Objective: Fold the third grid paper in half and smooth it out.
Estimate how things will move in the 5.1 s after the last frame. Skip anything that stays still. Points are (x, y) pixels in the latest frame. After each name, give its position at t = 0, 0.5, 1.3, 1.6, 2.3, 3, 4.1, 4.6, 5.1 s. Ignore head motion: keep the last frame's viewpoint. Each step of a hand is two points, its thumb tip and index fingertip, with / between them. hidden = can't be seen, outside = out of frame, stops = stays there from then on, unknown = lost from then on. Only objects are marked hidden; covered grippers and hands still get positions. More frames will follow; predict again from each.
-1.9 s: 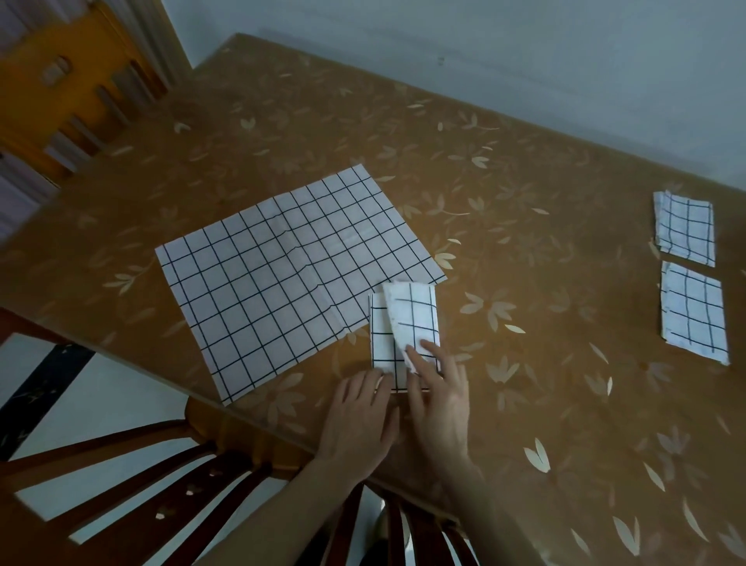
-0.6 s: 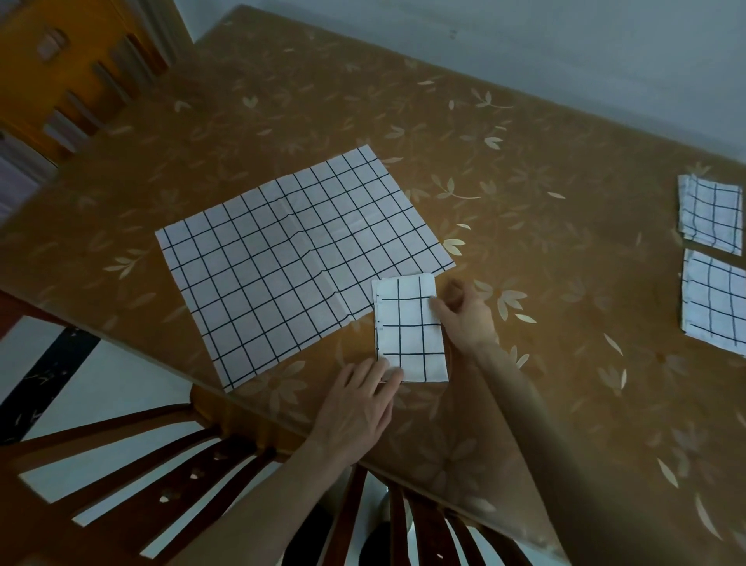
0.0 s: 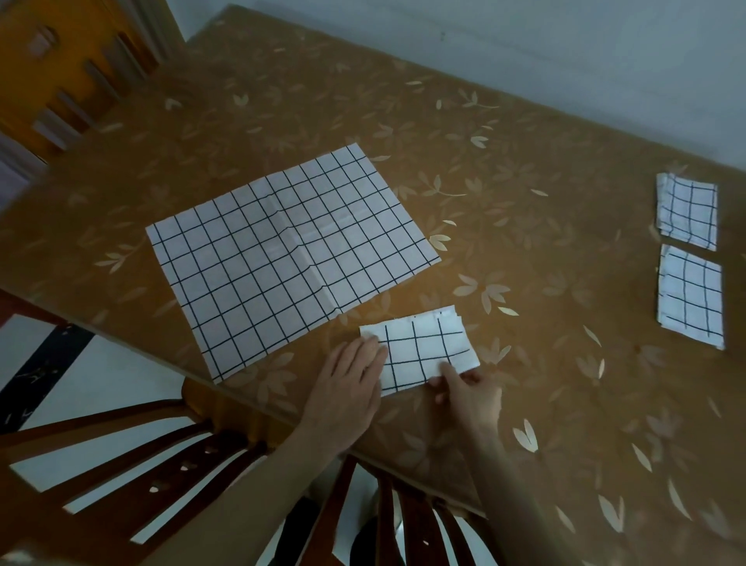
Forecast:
white grid-patterned paper: (420, 348) (409, 346) (405, 345) (405, 345) (403, 344) (425, 340) (630, 531) outside outside
left hand: (379, 379)/(380, 347) (402, 422)/(400, 382) (415, 433)/(399, 386) (416, 432)/(400, 386) (388, 368)/(334, 357) (397, 344)/(403, 320) (531, 483)/(554, 470) outside outside
right hand: (443, 361)/(446, 376) (432, 409)/(427, 379) (451, 398)/(456, 355) (450, 399)/(456, 355) (432, 370)/(455, 336) (463, 346)/(471, 329) outside outside outside

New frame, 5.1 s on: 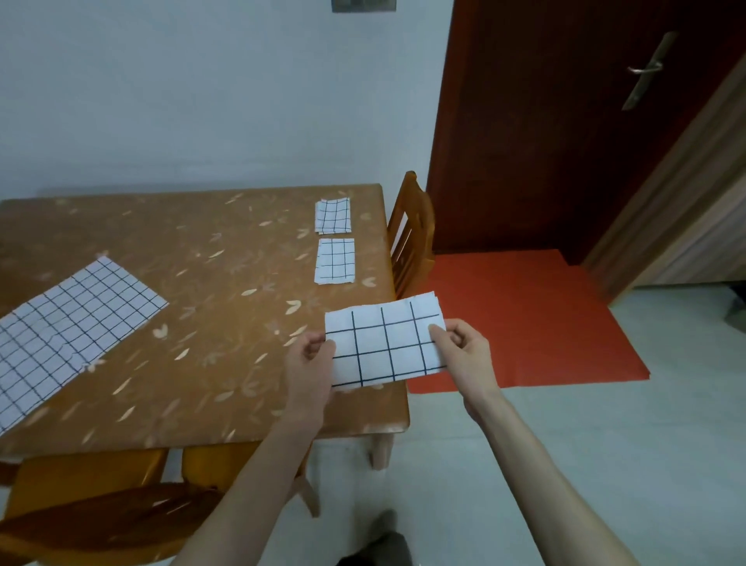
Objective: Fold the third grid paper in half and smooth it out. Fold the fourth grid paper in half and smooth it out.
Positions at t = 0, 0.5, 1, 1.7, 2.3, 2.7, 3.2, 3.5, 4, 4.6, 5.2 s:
white grid-patterned paper: (386, 341) (369, 298) (338, 297) (326, 333) (329, 345) (329, 333) (329, 316) stops
left hand: (332, 344)/(335, 338) (330, 290)/(334, 287) (309, 291)/(313, 297) (320, 337)/(319, 331) (330, 341)/(320, 346) (315, 334)/(309, 346) (286, 357)/(257, 376) (239, 458)/(194, 488) outside outside outside
right hand: (432, 329)/(430, 338) (403, 263)/(404, 272) (355, 248)/(353, 251) (329, 281)/(326, 283) (332, 294)/(325, 294) (326, 284)/(313, 281) (296, 315)/(265, 306) (251, 398)/(211, 377) outside/(56, 520) outside outside

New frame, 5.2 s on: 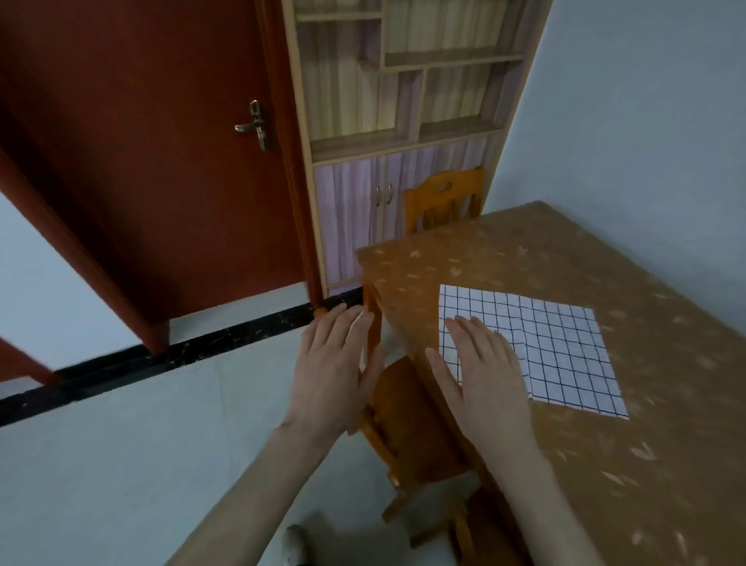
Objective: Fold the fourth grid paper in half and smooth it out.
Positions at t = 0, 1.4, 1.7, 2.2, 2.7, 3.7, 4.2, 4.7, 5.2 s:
white grid-patterned paper: (534, 349) (534, 349) (505, 343) (506, 336) (497, 341) (541, 289) (520, 316) (501, 340) (501, 338)
left hand: (377, 343)/(367, 317) (488, 292)/(500, 289) (479, 320)/(496, 310) (465, 327)/(475, 318) (476, 307)/(485, 304) (498, 242)/(518, 240) unknown
right hand: (434, 352)/(452, 324) (495, 315)/(524, 322) (490, 335)/(514, 341) (492, 334)/(511, 339) (510, 351)/(526, 342) (594, 295)/(596, 291) unknown

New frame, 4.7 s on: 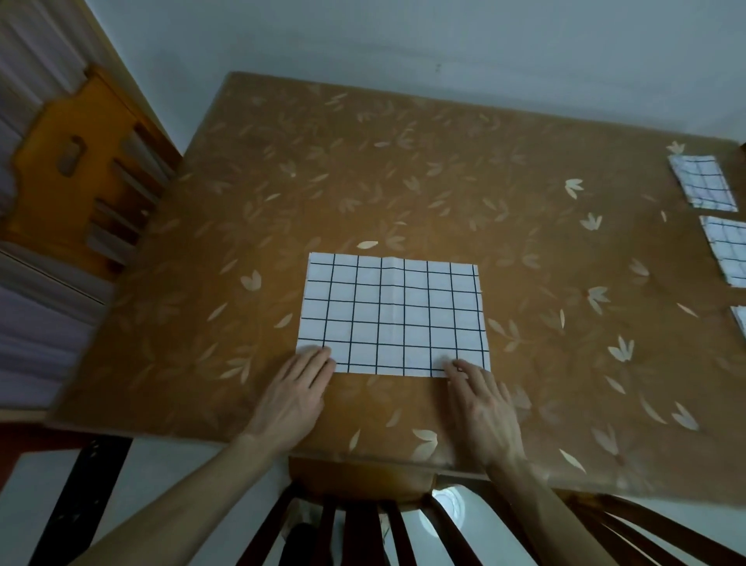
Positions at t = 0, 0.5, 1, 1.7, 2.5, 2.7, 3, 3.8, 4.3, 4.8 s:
white grid-patterned paper: (393, 315) (392, 315) (394, 313) (394, 314) (389, 313) (384, 312) (357, 307) (343, 310) stops
left hand: (317, 387)/(327, 358) (365, 410)/(367, 371) (365, 411)/(369, 371) (365, 410)/(359, 367) (379, 405)/(372, 372) (381, 402)/(378, 358) (355, 393)/(352, 360) (298, 390)/(302, 358) (351, 392)/(360, 361) (367, 400)/(365, 364)
right hand: (459, 392)/(452, 361) (375, 411)/(382, 370) (449, 407)/(470, 373) (463, 394)/(485, 372) (465, 363)/(479, 358) (456, 345)/(449, 357) (382, 328)/(383, 311) (310, 370)/(319, 339) (406, 291)/(405, 276) (405, 282)/(404, 280)

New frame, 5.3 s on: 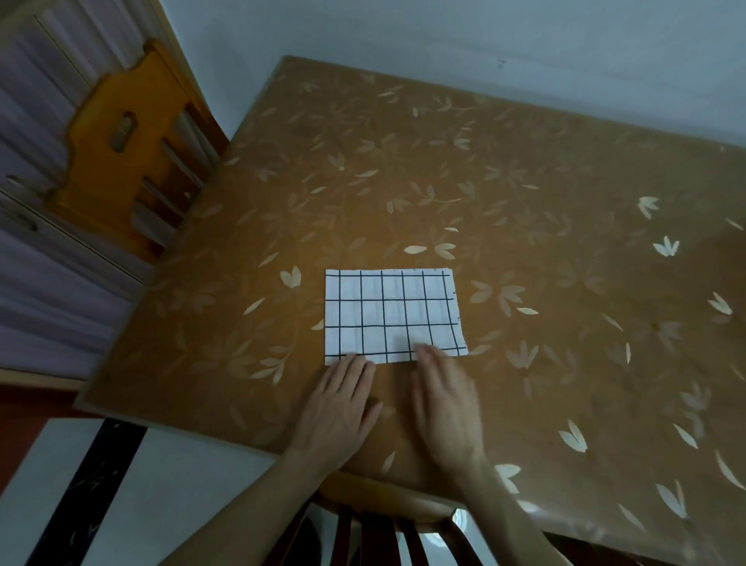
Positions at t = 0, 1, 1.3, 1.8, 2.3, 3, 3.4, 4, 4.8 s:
white grid-patterned paper: (393, 315) (391, 314) (393, 314) (394, 313) (374, 309) (354, 303) (353, 312) (378, 329) (375, 328)
left hand: (378, 400)/(368, 365) (378, 398)/(371, 361) (383, 396)/(373, 361) (384, 394)/(380, 358) (385, 396)/(378, 357) (321, 376)/(325, 345) (355, 399)/(357, 361) (344, 379)/(332, 345) (362, 404)/(356, 366)
right hand: (419, 377)/(419, 347) (433, 382)/(460, 353) (440, 370)/(460, 354) (438, 337)/(453, 341) (409, 324)/(408, 312) (332, 351)/(345, 320) (386, 288)/(388, 265) (415, 335)/(429, 341) (374, 403)/(377, 358)

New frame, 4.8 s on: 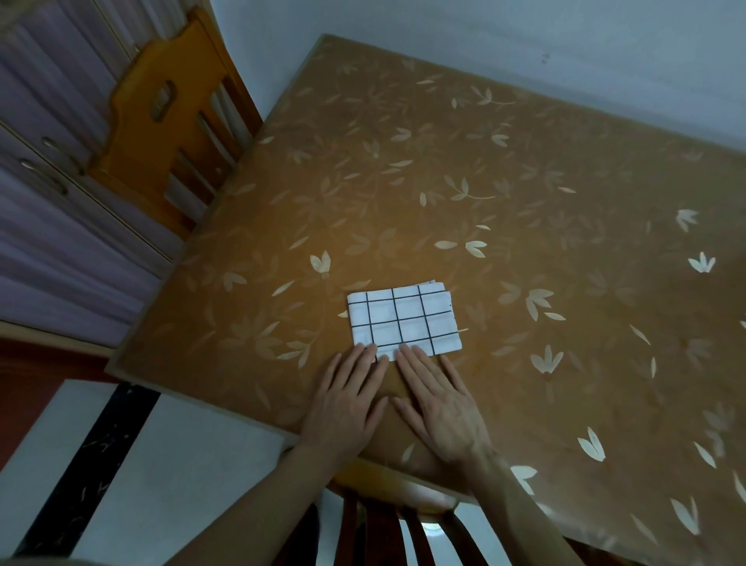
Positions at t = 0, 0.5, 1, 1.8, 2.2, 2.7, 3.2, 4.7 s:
white grid-patterned paper: (403, 321) (403, 321) (403, 321) (438, 327) (475, 349) outside outside outside
left hand: (385, 394)/(381, 357) (386, 389)/(383, 356) (382, 336)/(342, 321) (409, 344)/(408, 303) (409, 332)/(425, 344) (595, 504)/(586, 515) outside outside
right hand: (398, 395)/(403, 351) (439, 375)/(449, 346) (435, 347)/(441, 322) (470, 326)/(462, 321) (532, 351)/(519, 340) outside unknown

